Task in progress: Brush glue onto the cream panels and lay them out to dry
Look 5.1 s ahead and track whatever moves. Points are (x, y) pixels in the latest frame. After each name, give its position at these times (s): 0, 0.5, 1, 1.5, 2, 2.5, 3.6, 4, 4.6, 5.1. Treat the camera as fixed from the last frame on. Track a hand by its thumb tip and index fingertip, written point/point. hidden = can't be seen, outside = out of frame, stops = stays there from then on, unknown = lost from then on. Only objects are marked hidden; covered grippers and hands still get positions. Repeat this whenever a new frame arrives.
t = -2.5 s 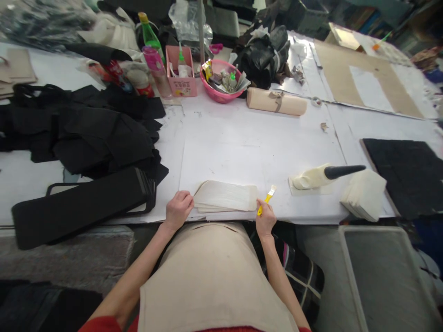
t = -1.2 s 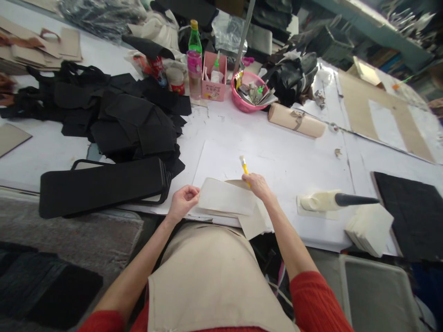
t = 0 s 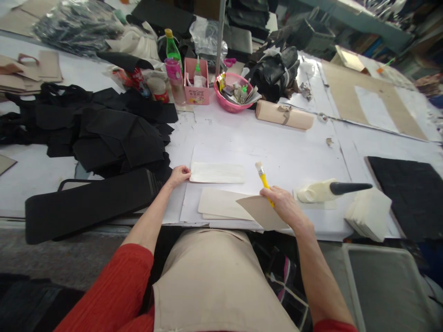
yellow-handled glue brush: (265, 182) (272, 186) (268, 188) (240, 182) (230, 186) (269, 212) (222, 217) (220, 208) (270, 225) (226, 216)
cream panel: (264, 211) (268, 214) (262, 215) (244, 212) (232, 205) (232, 207) stops
left hand: (191, 175)/(189, 174) (191, 176)/(189, 175) (190, 176)/(189, 176) (190, 177)/(188, 175) (203, 202)/(199, 196) (209, 212)/(203, 201) (204, 214)/(200, 213) stops
right hand: (269, 198)/(263, 200) (275, 203)/(267, 203) (269, 205)/(263, 205) (244, 199)/(242, 201) (227, 199)/(224, 196) (255, 214)/(257, 212) (225, 220)/(222, 212) (223, 207)/(219, 205) (269, 226)/(266, 221) (231, 218)/(229, 215)

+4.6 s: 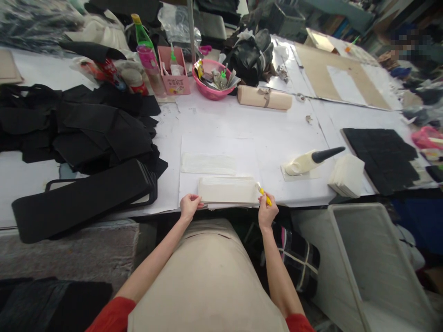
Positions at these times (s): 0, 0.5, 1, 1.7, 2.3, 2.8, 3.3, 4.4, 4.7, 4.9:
yellow-handled glue brush: (263, 194) (222, 192) (220, 198) (210, 189) (234, 199) (248, 201) (261, 203) (277, 194) (259, 191) (266, 192)
right hand: (261, 194)/(260, 192) (227, 193)/(225, 192) (225, 199)/(222, 198) (209, 196)/(204, 192) (235, 201)/(231, 199) (252, 201)/(249, 200) (262, 203)/(258, 201) (274, 196)/(271, 192) (263, 195)/(258, 192) (266, 194)/(261, 191)

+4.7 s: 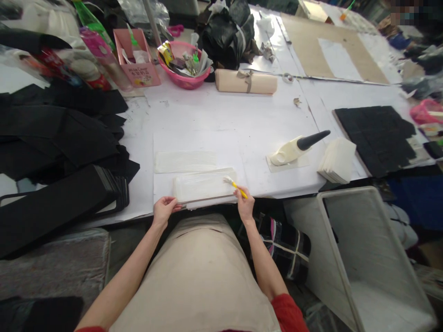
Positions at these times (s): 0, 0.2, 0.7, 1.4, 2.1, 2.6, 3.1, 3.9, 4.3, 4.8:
yellow-handled glue brush: (237, 187) (244, 187) (235, 186) (234, 192) (240, 202) (242, 205) (206, 202) (194, 202) (235, 185) (245, 183)
left hand: (177, 199)/(174, 200) (177, 199)/(174, 200) (177, 200)/(173, 200) (177, 200)/(174, 200) (177, 200)/(173, 200) (177, 200)/(174, 200) (176, 199)/(175, 200) (177, 200)/(174, 201) (175, 199)/(175, 199) (172, 193)/(174, 190)
right hand: (240, 191)/(236, 187) (243, 190)/(239, 186) (238, 191)/(234, 190) (241, 196)/(236, 194) (240, 208)/(235, 204) (242, 209)/(238, 205) (208, 208)/(202, 204) (198, 204)/(195, 202) (234, 190)/(231, 184) (239, 187)/(237, 183)

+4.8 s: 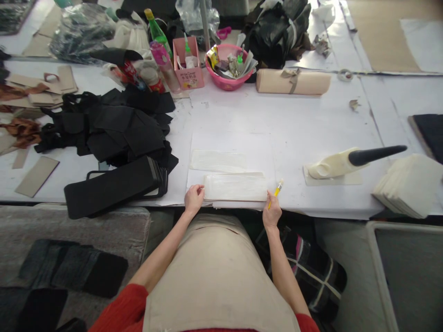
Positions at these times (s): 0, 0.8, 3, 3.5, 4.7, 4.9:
yellow-handled glue brush: (276, 194) (275, 192) (335, 184) (331, 176) (267, 193) (235, 194)
cream panel: (235, 187) (237, 187) hidden (216, 161) stops
right hand: (269, 197)/(267, 191) (269, 196)/(268, 191) (334, 181)/(333, 182) (329, 174)/(327, 175) (273, 194)/(270, 193) (239, 193)/(239, 194)

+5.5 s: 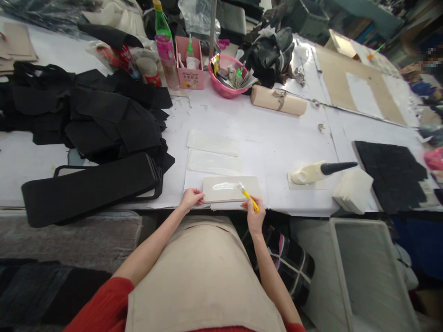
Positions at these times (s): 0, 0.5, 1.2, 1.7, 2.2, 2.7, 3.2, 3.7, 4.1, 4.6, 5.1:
yellow-handled glue brush: (249, 197) (234, 191) (258, 192) (225, 191) (215, 193) (218, 205) (219, 203) (255, 202) (251, 196) (250, 195) (257, 189)
right hand: (251, 199)/(249, 198) (235, 192)/(234, 192) (260, 193)/(260, 194) (223, 197)/(223, 195) (215, 199)/(211, 196) (221, 210)/(219, 207) (224, 205)/(222, 204) (254, 205)/(253, 203) (253, 199)/(250, 199) (255, 199)/(252, 197) (257, 192)/(254, 191)

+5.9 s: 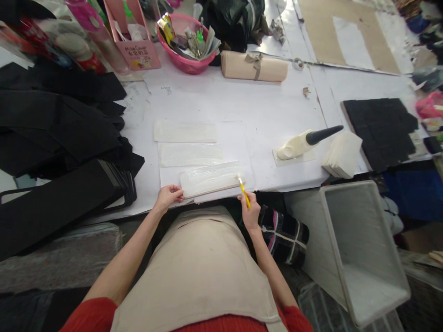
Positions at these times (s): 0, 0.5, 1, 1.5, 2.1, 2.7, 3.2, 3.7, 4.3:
yellow-handled glue brush: (244, 191) (246, 194) (248, 193) (229, 165) (244, 154) (270, 157) (263, 164) (253, 163) (225, 171)
cream panel: (212, 178) (212, 178) (213, 178) (212, 178) (215, 177) (221, 128) (189, 92) (184, 106) (183, 108)
left hand: (186, 192)/(182, 192) (186, 192)/(182, 192) (186, 192)/(182, 192) (186, 191)/(183, 192) (184, 192)/(182, 193) (195, 134)/(190, 134) (162, 96)/(158, 96) (156, 111)/(153, 108) (150, 122)/(148, 119)
right hand: (243, 197)/(243, 193) (246, 199)/(244, 194) (247, 198)/(246, 195) (231, 166)/(230, 166) (247, 155)/(245, 155) (272, 158)/(272, 157) (264, 164)/(265, 164) (252, 163)/(255, 163) (227, 172)/(227, 171)

